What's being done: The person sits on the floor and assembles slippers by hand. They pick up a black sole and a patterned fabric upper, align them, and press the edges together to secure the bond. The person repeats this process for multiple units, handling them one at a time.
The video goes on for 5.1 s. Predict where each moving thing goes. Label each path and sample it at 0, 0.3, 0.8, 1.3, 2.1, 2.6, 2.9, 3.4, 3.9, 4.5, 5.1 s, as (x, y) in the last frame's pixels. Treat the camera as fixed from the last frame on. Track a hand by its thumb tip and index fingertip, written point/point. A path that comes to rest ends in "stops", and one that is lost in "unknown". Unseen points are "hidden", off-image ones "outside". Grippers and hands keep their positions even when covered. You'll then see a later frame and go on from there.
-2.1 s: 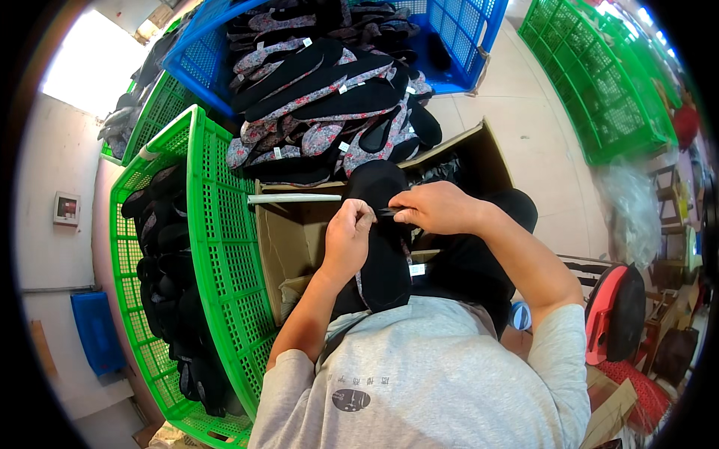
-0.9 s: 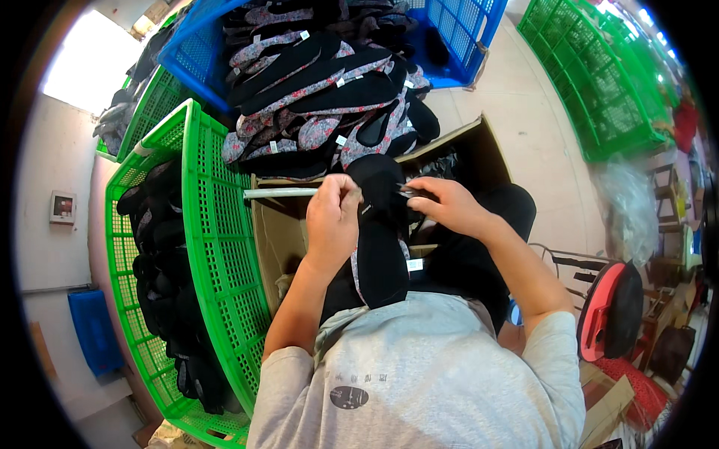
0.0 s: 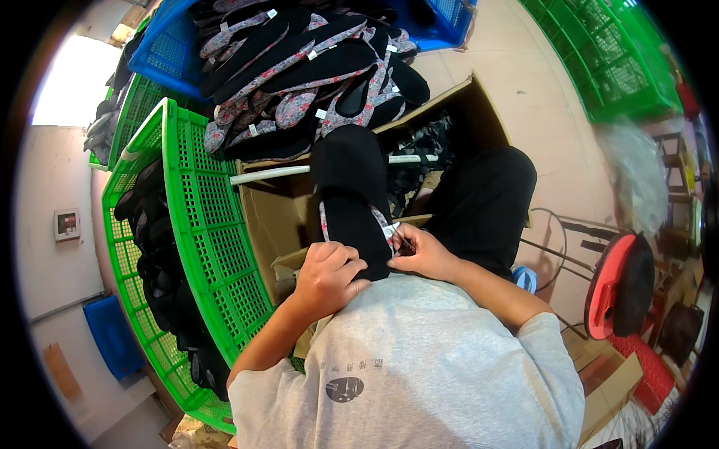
black slipper with floral lining: (353, 213) (337, 210) (355, 213) (345, 207) (364, 201) (362, 201) (362, 202) (360, 200) (371, 205) (375, 214) (376, 215)
small thread snips: (403, 241) (407, 202) (423, 181) (424, 173) (439, 194) (407, 221) (406, 220) (429, 209) (435, 190) (435, 205) (400, 183)
left hand: (363, 284)/(363, 269) (364, 252)/(356, 253) (367, 194)/(359, 195) (390, 243)/(387, 235) (374, 188)/(373, 191) (380, 190)/(377, 193) (383, 192)/(380, 193) (379, 192)/(375, 194) (374, 190)/(368, 177) (385, 183)/(379, 184) (383, 178)/(376, 181)
right hand: (389, 266)/(398, 249) (394, 222)/(404, 212) (404, 199)/(415, 192) (403, 188)/(414, 184) (448, 188)/(437, 195) (407, 233)/(409, 226) (406, 228)/(410, 223) (423, 214)/(428, 207) (419, 198)/(423, 181) (425, 218)/(427, 200) (406, 197)/(408, 182)

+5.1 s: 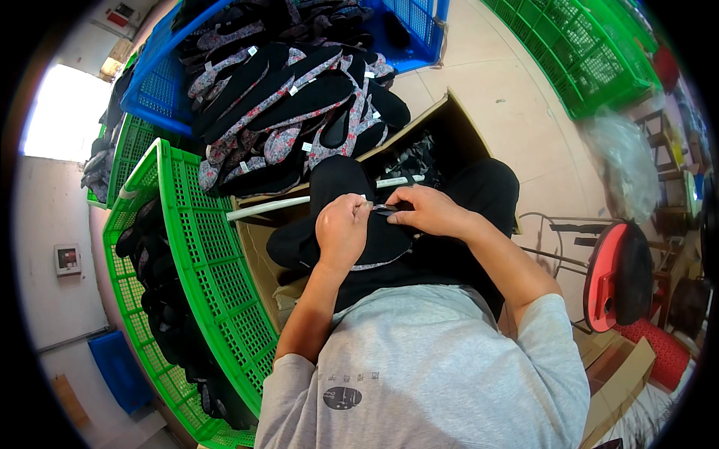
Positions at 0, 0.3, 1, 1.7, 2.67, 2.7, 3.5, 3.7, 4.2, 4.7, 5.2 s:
black slipper with floral lining: (365, 241) (364, 242) (368, 244) (367, 265) (436, 167) (435, 165) (385, 239) (377, 245) (375, 241) (356, 216) (354, 217)
small thread snips: (385, 209) (383, 209) (423, 224) (430, 234) (511, 188) (509, 193) hidden hidden hidden (367, 170) (377, 177)
left hand: (368, 205)/(362, 209) (370, 205)/(363, 208) (393, 186)/(391, 189) (357, 203)/(351, 210) (416, 189)/(427, 180) (414, 184)/(426, 178) (375, 240)/(373, 247) (363, 238)/(355, 243) (359, 236)/(352, 241) (348, 232)/(342, 225) (354, 236)/(345, 232)
right hand: (392, 221)/(393, 206) (388, 219)/(389, 208) (406, 235)/(408, 227) (412, 250)/(408, 237) (487, 193)/(497, 178) (483, 198)/(493, 186) (396, 277)/(397, 251) (382, 274)/(380, 252) (366, 247)/(368, 237) (348, 191)/(350, 191) (354, 192)/(358, 190)

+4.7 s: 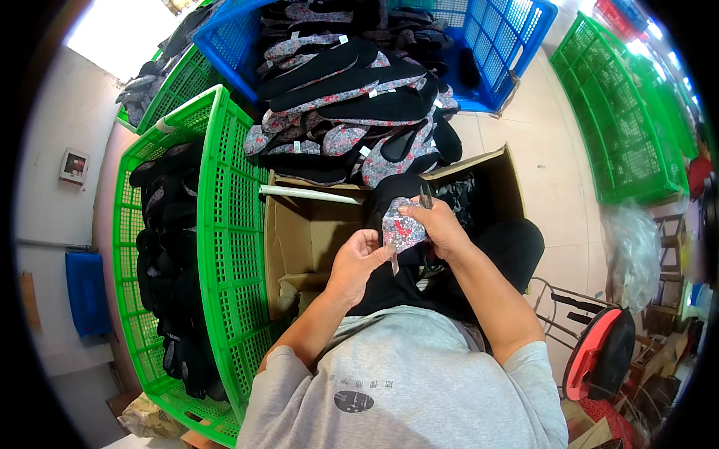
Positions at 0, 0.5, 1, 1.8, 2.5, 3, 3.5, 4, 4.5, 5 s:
black slipper with floral lining: (402, 233) (400, 233) (392, 232) (393, 241) (395, 230) (384, 221) (392, 215) (369, 229) (368, 221) (369, 218)
small thread snips: (426, 195) (432, 204) (415, 217) (420, 232) (416, 237) (404, 233) (405, 237) (386, 231) stops
left hand: (392, 246)/(385, 238) (396, 252)/(387, 245) (389, 252)/(387, 248) (390, 276)/(397, 253) (386, 226)/(382, 212) (364, 203)/(361, 201) (367, 199)/(365, 194) (341, 203)/(345, 187) (344, 202)/(348, 178) (343, 203)/(346, 185)
right hand: (402, 207)/(403, 208) (406, 211)/(409, 210) (395, 212)/(399, 208) (412, 240)/(416, 225) (413, 243)/(414, 234) (405, 243)/(405, 230) (407, 243)/(404, 233) (389, 245)/(390, 229) stops

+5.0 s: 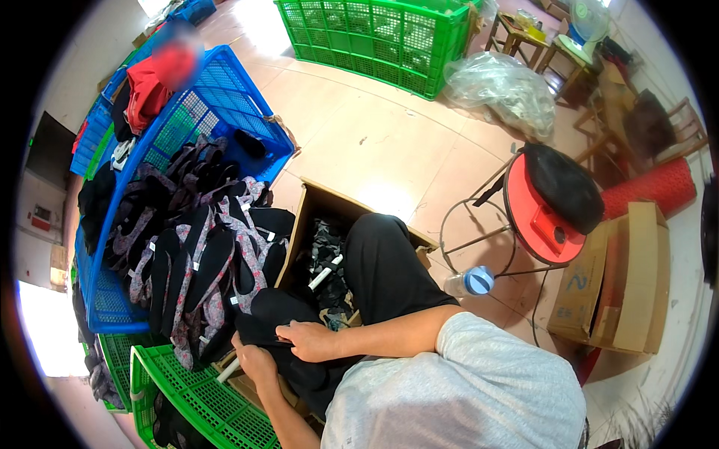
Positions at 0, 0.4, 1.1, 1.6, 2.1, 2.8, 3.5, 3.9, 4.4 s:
black slipper with floral lining: (273, 342) (273, 341) (272, 343) (273, 350) (271, 360) (291, 350) (303, 369) (290, 344) (271, 317)
small thread snips: (281, 340) (281, 340) (280, 341) (289, 343) (297, 334) (308, 299) (306, 316) hidden hidden
left hand: (254, 348)/(245, 335) (254, 347)/(245, 336) (252, 348)/(238, 332) (264, 367)/(256, 355) (321, 370)/(321, 368) (314, 410)/(314, 409) (330, 351)/(325, 329) (259, 362)/(269, 333) (317, 350)/(308, 344)
right hand: (295, 347)/(285, 338) (294, 346)/(286, 338) (293, 346)/(285, 338) (295, 348)/(288, 337) (297, 340)/(303, 338) (305, 288)/(300, 287) (315, 322)/(314, 328) (304, 338)/(290, 315) (305, 320)/(296, 322)

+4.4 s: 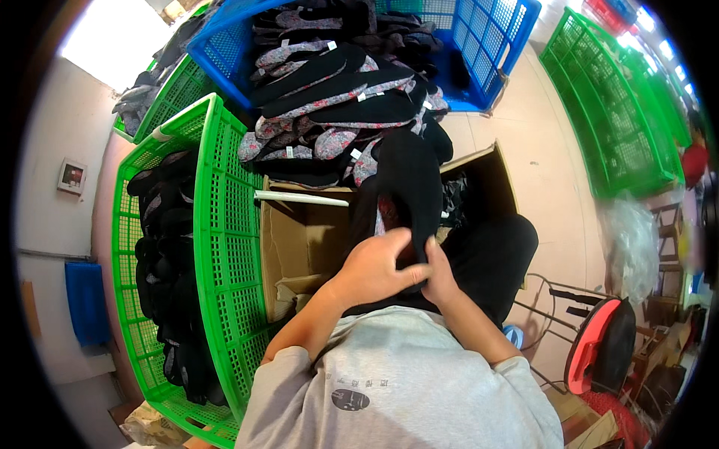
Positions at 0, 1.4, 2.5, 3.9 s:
black slipper with floral lining: (407, 204) (364, 224) (375, 236) hidden
small thread snips: hidden (436, 237) hidden (437, 253)
left hand: (432, 271)/(416, 256) (309, 191)/(302, 186) (300, 214)/(310, 208) (141, 297)/(134, 305)
right hand: (425, 235)/(407, 227) (427, 232)/(410, 241) (451, 224)/(430, 225) (444, 233)/(438, 234)

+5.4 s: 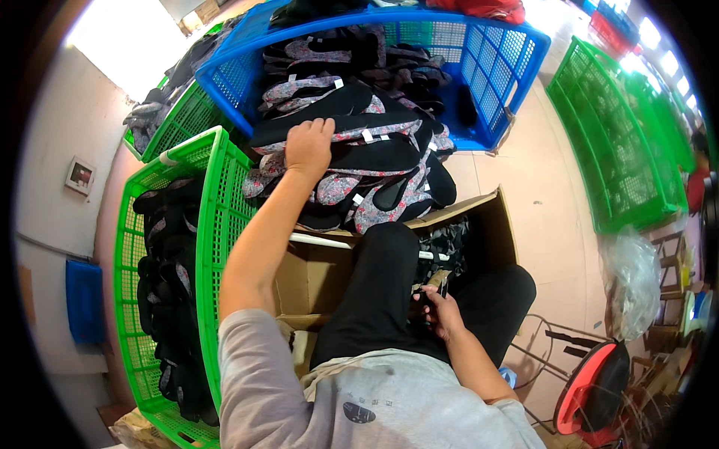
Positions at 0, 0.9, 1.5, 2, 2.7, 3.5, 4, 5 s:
small thread snips: (425, 297) (434, 327) (434, 325) (421, 319) (412, 319) (431, 327) (432, 324) (422, 297)
inside-out floral slipper with black sole: (309, 126) (361, 328) (357, 330) (362, 331) (363, 330) (364, 328) (365, 327) (357, 322)
left hand: (325, 136)/(329, 124) (404, 327)/(402, 318) (405, 310)/(401, 309) (406, 305)/(402, 306) (412, 302)/(408, 303) (418, 275)/(424, 268) (371, 255)/(380, 240) (385, 308)/(402, 273)
right hand: (430, 291)/(424, 289) (408, 342)/(413, 328) (421, 338)/(415, 320) (428, 328)/(419, 317) (418, 327)/(412, 318) (414, 342)/(410, 330) (415, 335)/(412, 327) (409, 306)/(416, 284)

